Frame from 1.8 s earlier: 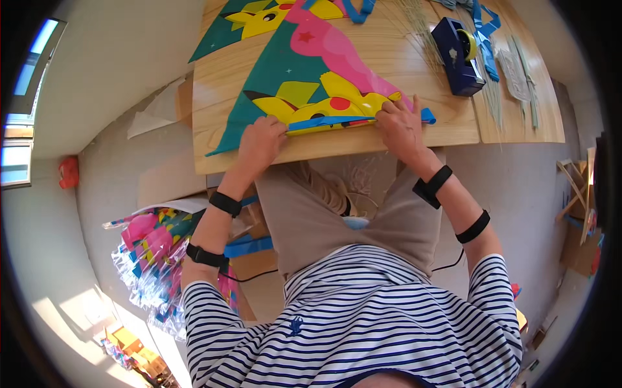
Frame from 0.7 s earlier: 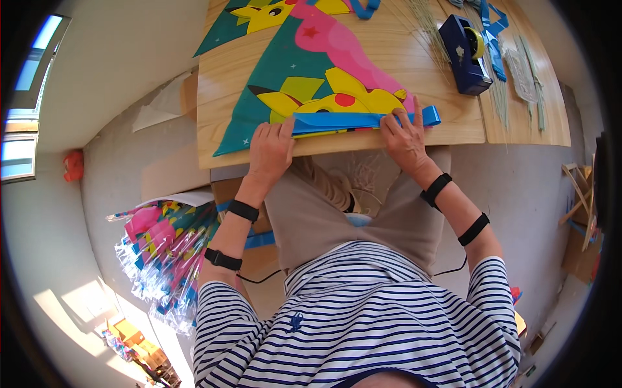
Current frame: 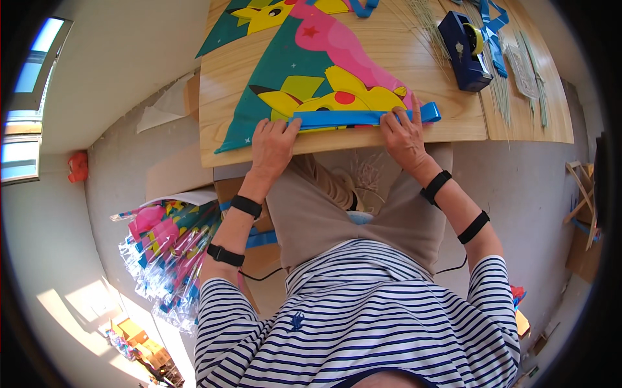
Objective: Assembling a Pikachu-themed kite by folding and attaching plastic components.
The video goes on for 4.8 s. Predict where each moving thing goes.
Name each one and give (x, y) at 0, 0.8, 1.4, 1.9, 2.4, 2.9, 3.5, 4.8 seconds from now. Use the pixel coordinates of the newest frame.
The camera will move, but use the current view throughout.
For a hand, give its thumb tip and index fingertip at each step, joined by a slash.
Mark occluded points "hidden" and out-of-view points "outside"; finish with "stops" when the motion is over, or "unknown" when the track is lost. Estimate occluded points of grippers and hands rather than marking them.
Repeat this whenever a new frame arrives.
left hand: (291, 133)/(298, 122) (293, 131)/(297, 128) (292, 113)/(294, 107) (291, 111)/(288, 107) (292, 110)/(287, 108) (299, 116)/(298, 105) (342, 144)/(338, 108) (344, 146)/(339, 109)

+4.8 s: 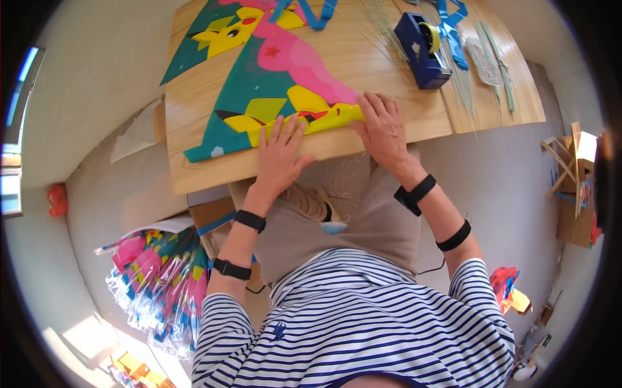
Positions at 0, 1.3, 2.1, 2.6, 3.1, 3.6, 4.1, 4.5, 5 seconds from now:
Pikachu kite with blue tails: (282, 95) (281, 95) (297, 104) (290, 102) (289, 100) (290, 102) (290, 101) (284, 100) (281, 103)
thin kite rod: hidden hidden hidden hidden hidden (472, 158) (486, 177) (350, 116) (290, 134)
left hand: (311, 159)/(302, 123) (305, 167)/(286, 129) (294, 176)/(283, 138) (289, 177)/(277, 141) (287, 176)/(277, 141) (287, 175)/(278, 141) (295, 170)/(283, 140) (301, 166)/(289, 137) (303, 166)/(291, 139)
right hand: (353, 125)/(359, 97) (315, 167)/(311, 125) (345, 144)/(359, 104) (468, 113)/(469, 114) (471, 113)/(469, 115) (472, 163)/(472, 165) (482, 191)/(481, 191) (392, 134)/(385, 125) (323, 125)/(319, 125)

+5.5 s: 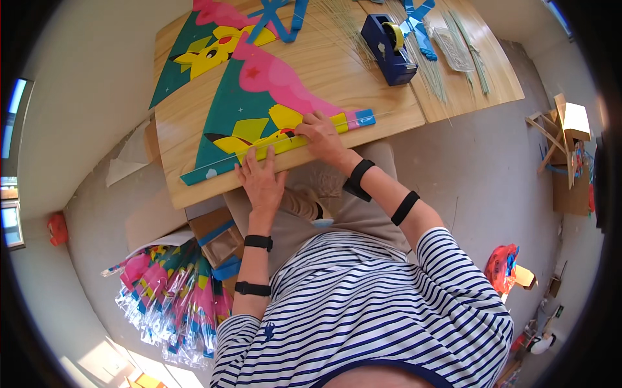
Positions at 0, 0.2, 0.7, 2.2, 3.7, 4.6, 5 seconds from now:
piece of clear tape: hidden hidden hidden hidden (404, 77) (381, 82) (282, 138)
right hand: (305, 134)/(299, 132) (304, 133)/(298, 131) (309, 132)/(304, 130) (405, 60)/(405, 62) (410, 79)/(409, 78) (381, 87)/(383, 90) (284, 140)/(288, 142)

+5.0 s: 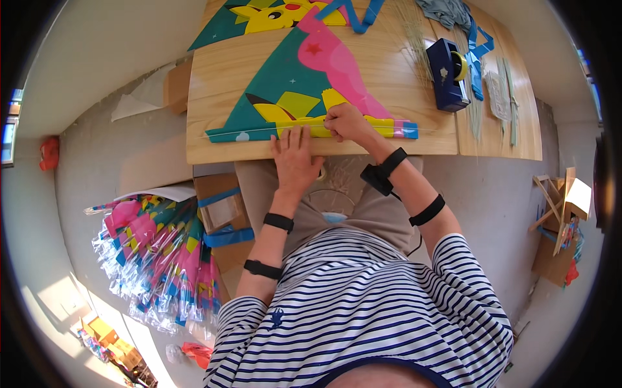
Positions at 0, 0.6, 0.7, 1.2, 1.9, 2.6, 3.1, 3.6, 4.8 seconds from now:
Pikachu kite with blue tails: (311, 92) (311, 93) (311, 93) (310, 94) (310, 94) (309, 94) (309, 95) (311, 95) (324, 105)
left hand: (320, 157)/(307, 127) (320, 160)/(316, 128) (320, 161)/(317, 129) (321, 161)/(316, 129) (313, 159)/(314, 130) (253, 86)/(245, 80) (258, 85)/(250, 81) (254, 95)/(252, 89) (239, 119)/(242, 118)
right hand: (326, 125)/(328, 128) (328, 122)/(327, 127) (329, 122)/(328, 127) (335, 120)/(333, 127) (326, 154)/(319, 128) (316, 166)/(316, 133) (317, 166)/(316, 134) (320, 161)/(317, 133) (325, 158)/(319, 132)

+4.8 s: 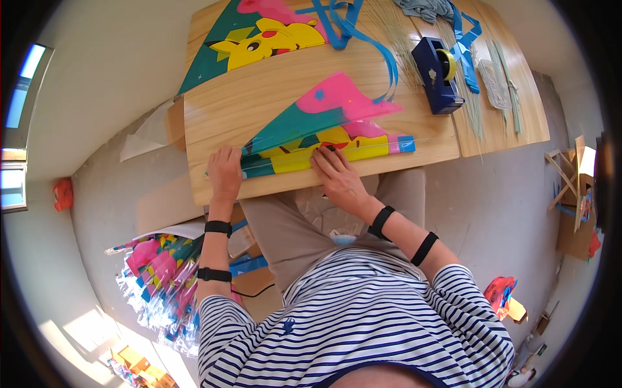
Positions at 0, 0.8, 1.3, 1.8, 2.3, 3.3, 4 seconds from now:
left hand: (237, 157)/(239, 156) (240, 159)/(242, 158) (233, 162)/(231, 161) (222, 165)/(223, 160) (239, 157)/(234, 157) (332, 142)/(337, 132) (355, 140)/(357, 136)
right hand: (325, 184)/(315, 159) (325, 178)/(316, 158) (326, 185)/(315, 158) (328, 182)/(315, 158) (330, 181)/(316, 159) (320, 178)/(312, 159) (312, 177)/(306, 156)

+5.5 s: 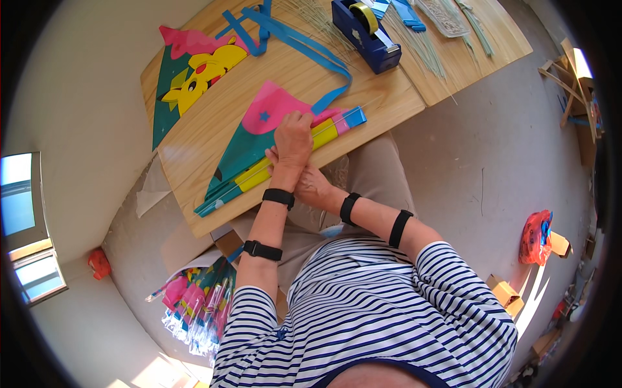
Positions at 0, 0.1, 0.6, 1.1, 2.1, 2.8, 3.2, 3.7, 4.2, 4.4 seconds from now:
left hand: (307, 125)/(308, 124) (307, 125)/(308, 125) (312, 134)/(312, 131) (277, 147)/(275, 140) (216, 188)/(212, 189) (270, 187)/(262, 156) (298, 187)/(275, 150) stops
right hand: (281, 179)/(268, 157) (283, 179)/(268, 159) (281, 180)/(272, 158) (292, 182)/(274, 161) (297, 187)/(274, 167) (294, 186)/(273, 167) (294, 185)/(274, 164) (304, 156)/(294, 141) (353, 73)/(363, 70) (363, 59)/(365, 59)

